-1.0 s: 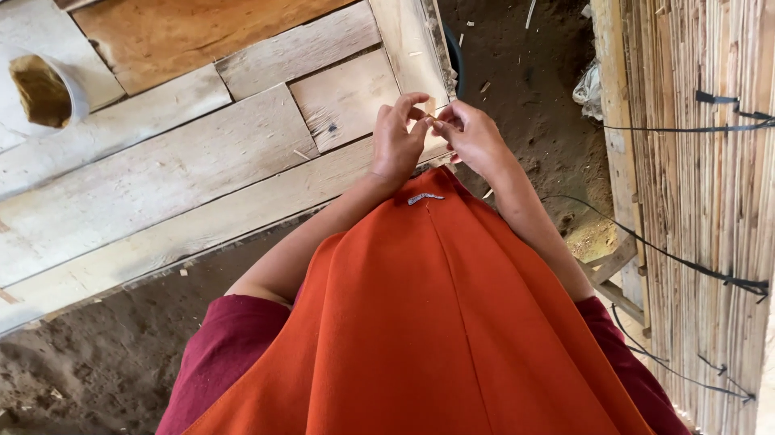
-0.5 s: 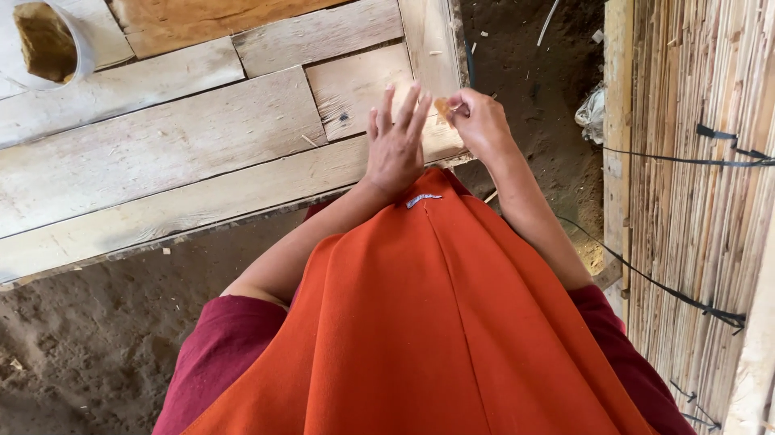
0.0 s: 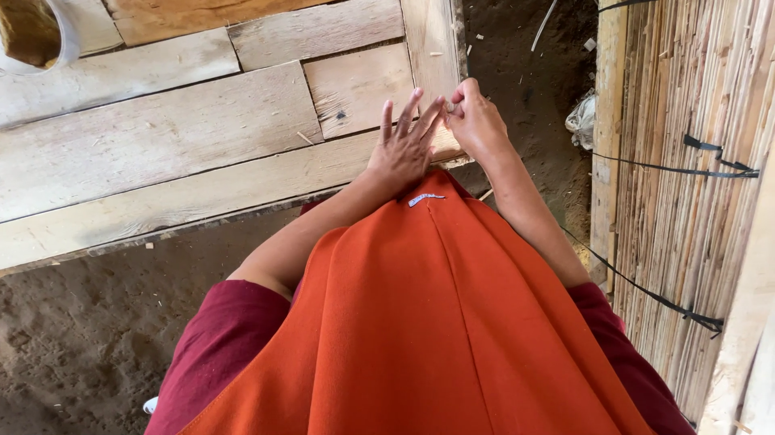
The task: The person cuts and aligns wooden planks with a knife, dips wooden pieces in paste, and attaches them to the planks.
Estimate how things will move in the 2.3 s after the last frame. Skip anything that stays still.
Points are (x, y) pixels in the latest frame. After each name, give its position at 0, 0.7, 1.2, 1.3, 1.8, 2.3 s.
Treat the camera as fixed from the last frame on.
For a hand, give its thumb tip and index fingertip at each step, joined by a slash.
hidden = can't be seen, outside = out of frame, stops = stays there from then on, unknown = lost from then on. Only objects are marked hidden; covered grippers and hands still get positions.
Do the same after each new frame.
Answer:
left hand: (433, 150)/(445, 107) (430, 141)/(442, 100) (485, 123)/(503, 74) (510, 110)/(531, 67) (527, 97)/(535, 71) (446, 107)/(442, 38)
right hand: (447, 118)/(456, 105) (440, 112)/(474, 97) (471, 134)/(473, 123) (476, 141)/(473, 133) (464, 146)/(474, 143) (443, 109)/(468, 94)

